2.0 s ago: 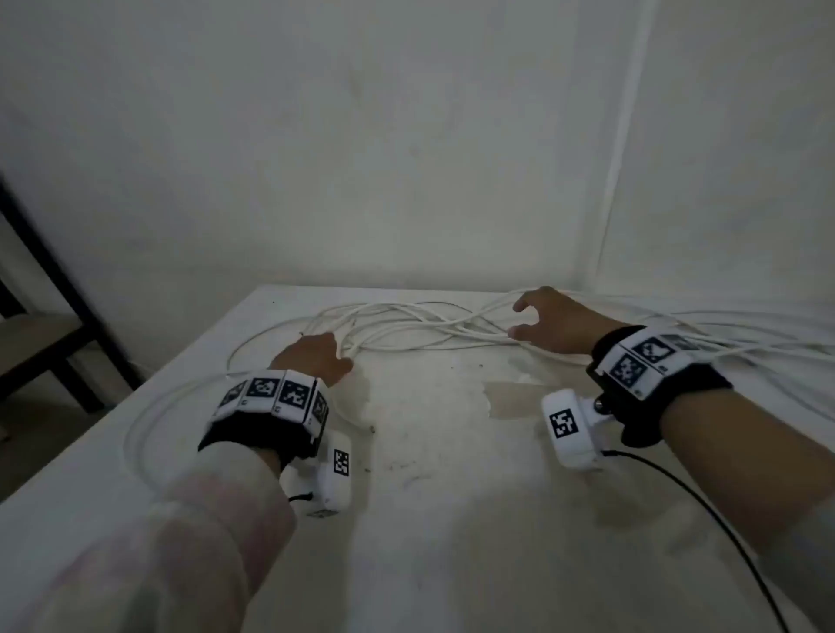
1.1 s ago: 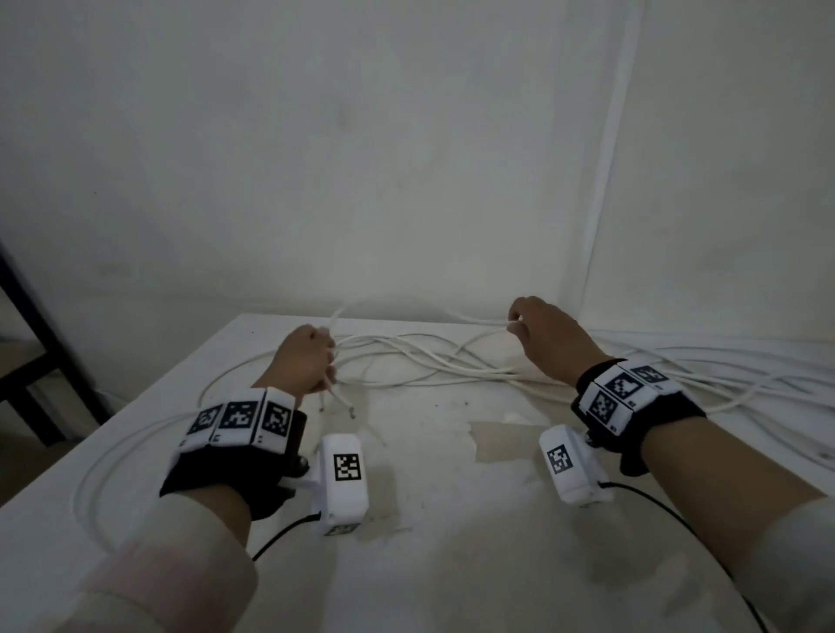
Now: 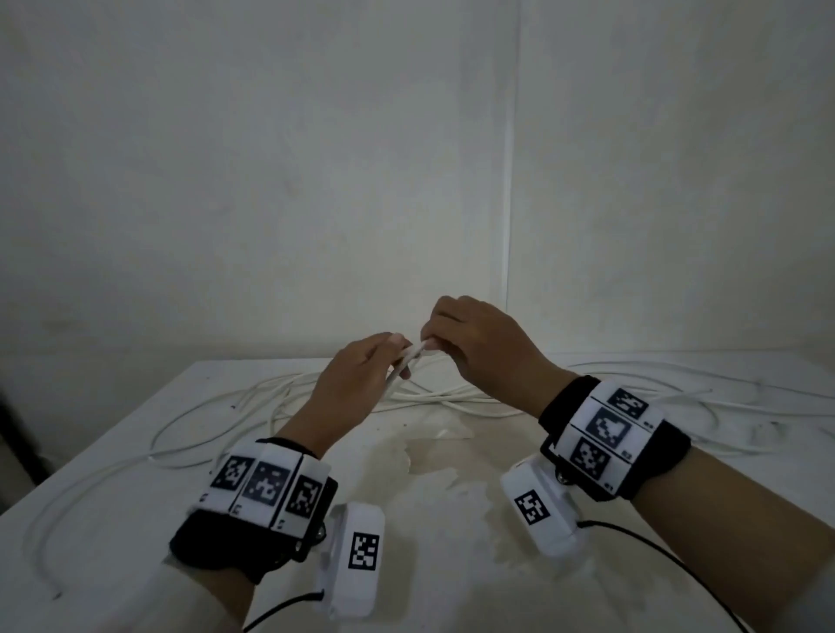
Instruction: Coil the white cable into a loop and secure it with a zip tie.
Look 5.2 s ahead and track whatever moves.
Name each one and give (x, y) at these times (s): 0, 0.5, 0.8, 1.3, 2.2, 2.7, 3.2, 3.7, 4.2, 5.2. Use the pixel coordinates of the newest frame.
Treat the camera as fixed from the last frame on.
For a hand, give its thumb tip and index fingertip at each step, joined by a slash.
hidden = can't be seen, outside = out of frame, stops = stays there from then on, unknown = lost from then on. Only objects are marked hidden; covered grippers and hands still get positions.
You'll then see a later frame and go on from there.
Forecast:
white cable: (412, 354) (430, 383) (428, 370) (436, 376) (440, 383) (446, 375) (447, 374) (440, 378) (457, 384) (467, 367)
left hand: (401, 327)/(417, 364) (433, 354)/(434, 378) (421, 344)/(434, 362) (431, 344)/(444, 366) (435, 337)/(426, 361) (411, 361)/(410, 370) (436, 349)/(424, 367) (407, 361)/(393, 361) (434, 334)/(437, 378) (417, 340)/(443, 368)
right hand: (422, 333)/(429, 342) (463, 320)/(454, 332) (439, 332)/(435, 347) (449, 335)/(444, 353) (455, 330)/(451, 354) (461, 322)/(463, 346) (465, 321)/(471, 348) (448, 336)/(461, 362) (474, 334)/(479, 360) (490, 317)/(488, 340)

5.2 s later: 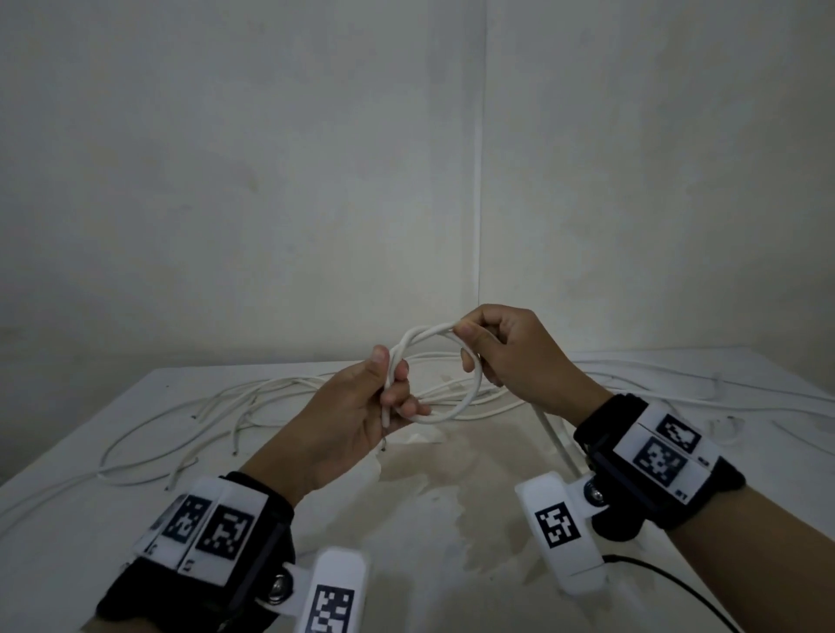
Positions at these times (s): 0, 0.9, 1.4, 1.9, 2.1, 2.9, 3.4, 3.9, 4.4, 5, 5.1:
white cable: (433, 372) (362, 344) (351, 364) (388, 403) (400, 395) (393, 372) (307, 348) (328, 359) (388, 389) (429, 405) (434, 407)
left hand: (381, 345)/(407, 374) (293, 328)/(312, 357) (313, 323)/(329, 349) (376, 350)/(397, 387) (383, 345)/(398, 380) (357, 330)/(360, 360) (253, 312)/(259, 336) (294, 321)/(298, 345) (385, 353)/(380, 390) (415, 358)/(419, 400) (419, 355)/(426, 396)
right hand: (457, 320)/(455, 344) (534, 321)/(538, 327) (403, 401)/(419, 410) (382, 371)/(380, 376) (389, 355)/(387, 346) (444, 331)/(420, 338) (466, 396)/(454, 386) (388, 427)/(399, 439) (390, 401)/(396, 404) (423, 362)/(425, 366) (420, 364)/(426, 368)

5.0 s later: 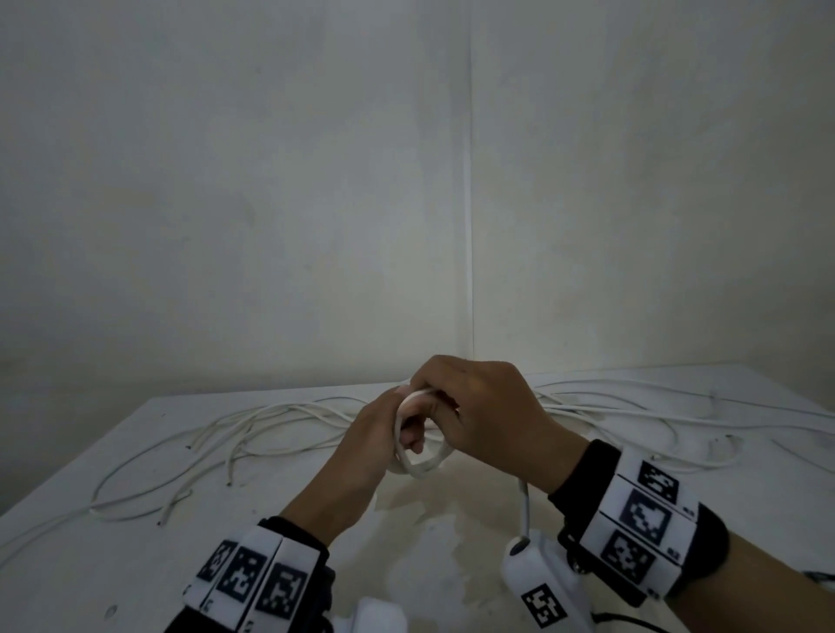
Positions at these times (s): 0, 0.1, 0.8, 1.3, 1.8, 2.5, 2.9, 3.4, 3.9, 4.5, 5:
white cable: (420, 433) (425, 435) (434, 440) (442, 431) (427, 424) (430, 422) (437, 421) (441, 441) (427, 431) (429, 422) (445, 423)
left hand: (405, 386)/(410, 428) (409, 383)/(417, 425) (413, 374)/(416, 420) (413, 375)/(425, 418) (388, 364)/(395, 412) (398, 365)/(404, 410) (409, 366)/(390, 414) (417, 358)/(424, 416) (392, 362)/(393, 409) (386, 357)/(391, 402) (403, 371)/(420, 416)
right hand: (413, 390)/(415, 394) (410, 392)/(416, 396) (435, 362)/(434, 382) (453, 349)/(447, 368) (437, 365)/(412, 361) (430, 354)/(441, 383) (441, 347)/(432, 385) (431, 369)/(444, 397) (451, 378)/(448, 383) (433, 393)/(425, 412) (455, 336)/(454, 400)

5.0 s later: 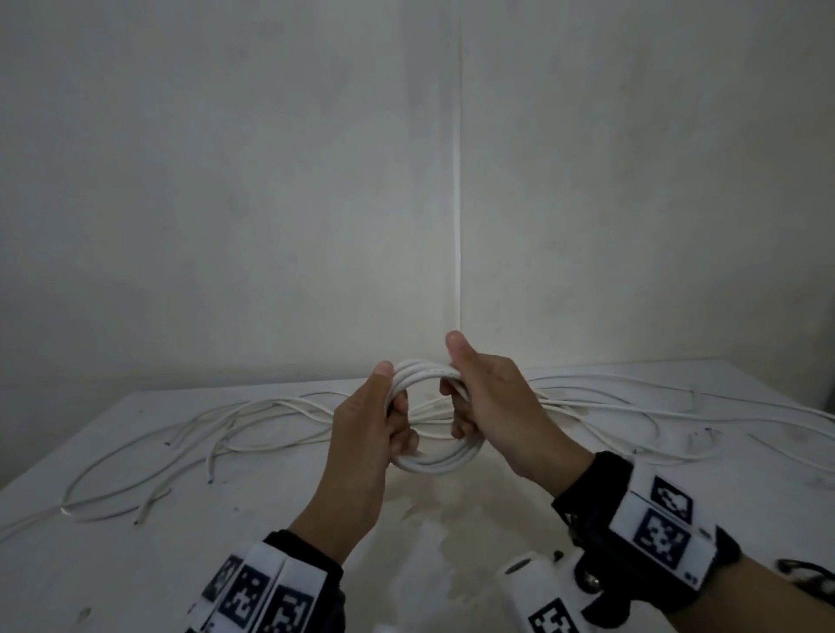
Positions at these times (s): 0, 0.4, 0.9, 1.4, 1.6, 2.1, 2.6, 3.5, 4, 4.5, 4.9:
white cable: (433, 418) (454, 449) (441, 444) (435, 438) (443, 448) (472, 446) (523, 444) (604, 485) (623, 499) (605, 490) (586, 485)
black zip tie: hidden hidden hidden hidden hidden hidden hidden hidden outside (822, 581) (779, 532)
left hand: (391, 365)/(408, 410) (449, 376)/(443, 425) (416, 369)/(418, 436) (411, 371)/(412, 416) (416, 386)/(429, 430) (448, 378)/(453, 423) (496, 381)/(505, 423) (575, 418)/(588, 460) (599, 433)/(614, 476) (584, 429)/(595, 470) (560, 423)/(575, 465)
right hand: (444, 329)/(443, 395) (440, 338)/(455, 408) (435, 372)/(441, 405) (433, 388)/(414, 374) (437, 397)/(421, 390) (466, 388)/(448, 379) (521, 400)/(504, 369) (671, 443)/(651, 420) outside (805, 563)/(829, 583) (743, 483)/(758, 494)

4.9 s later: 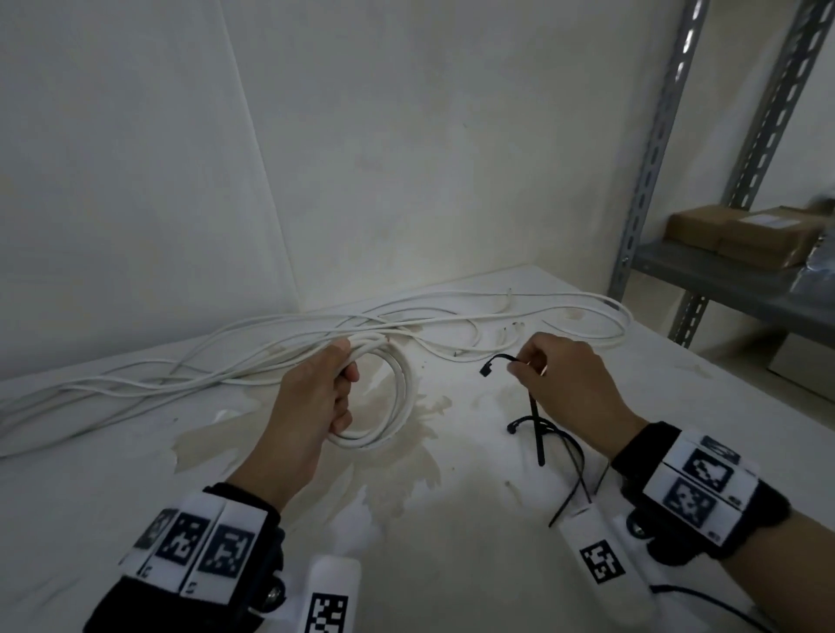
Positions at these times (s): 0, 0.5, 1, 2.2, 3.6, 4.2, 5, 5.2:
white cable: (370, 393) (269, 408) (190, 437) (199, 435) (204, 446) (207, 440) (206, 454) (198, 449)
black zip tie: (531, 392) (345, 433) (231, 432) (195, 382) (195, 372) (198, 360) (209, 355) (208, 339)
left hand: (345, 340)/(357, 377) (239, 356)/(254, 396) (182, 385)/(207, 385) (170, 355)/(187, 402) (192, 371)/(210, 405) (195, 364)/(228, 369) (218, 382)/(230, 399) (212, 368)/(227, 383)
right hand: (508, 360)/(518, 366) (315, 396)/(318, 393) (215, 395)/(242, 394) (209, 392)/(221, 421) (194, 381)/(219, 409) (196, 401)/(199, 409) (189, 339)/(206, 361) (190, 345)/(204, 365)

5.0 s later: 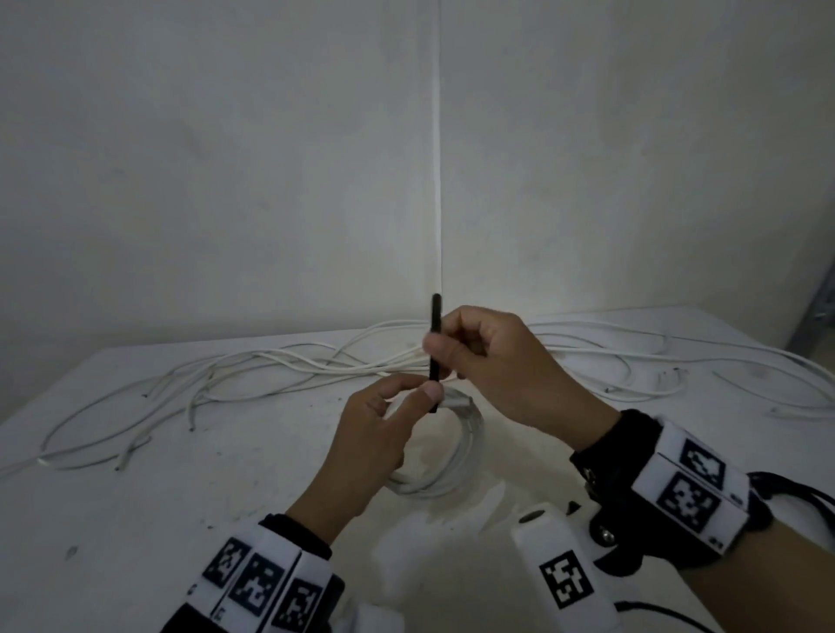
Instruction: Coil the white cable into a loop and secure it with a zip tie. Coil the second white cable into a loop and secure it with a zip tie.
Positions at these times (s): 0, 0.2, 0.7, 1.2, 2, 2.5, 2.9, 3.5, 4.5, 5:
white cable: (433, 441) (435, 435) (444, 440) (395, 431) (285, 481) (166, 532) (107, 566) (88, 587) stops
black zip tie: (434, 352) (439, 338) (447, 327) (387, 344) (260, 396) (154, 454) (114, 492) (102, 508) stops
white cable: (365, 365) (365, 365) (365, 365) (365, 365) (365, 365) (365, 365) (365, 365) (365, 365) (365, 365) (212, 327)
left hand: (433, 377)/(444, 395) (435, 364)/(448, 380) (446, 370)/(451, 388) (356, 359)/(392, 382) (216, 451)/(232, 454) (86, 494)/(108, 513) (54, 515)/(70, 520) outside (67, 450)/(52, 436) (10, 446)/(17, 454)
right hand: (422, 336)/(435, 358) (423, 342)/(434, 361) (429, 320)/(447, 342) (396, 368)/(387, 387) (264, 420)/(231, 426) (139, 488)/(152, 449) (73, 554)/(108, 492) (135, 512)/(160, 477) (314, 383)/(322, 369) (312, 380)/(320, 365)

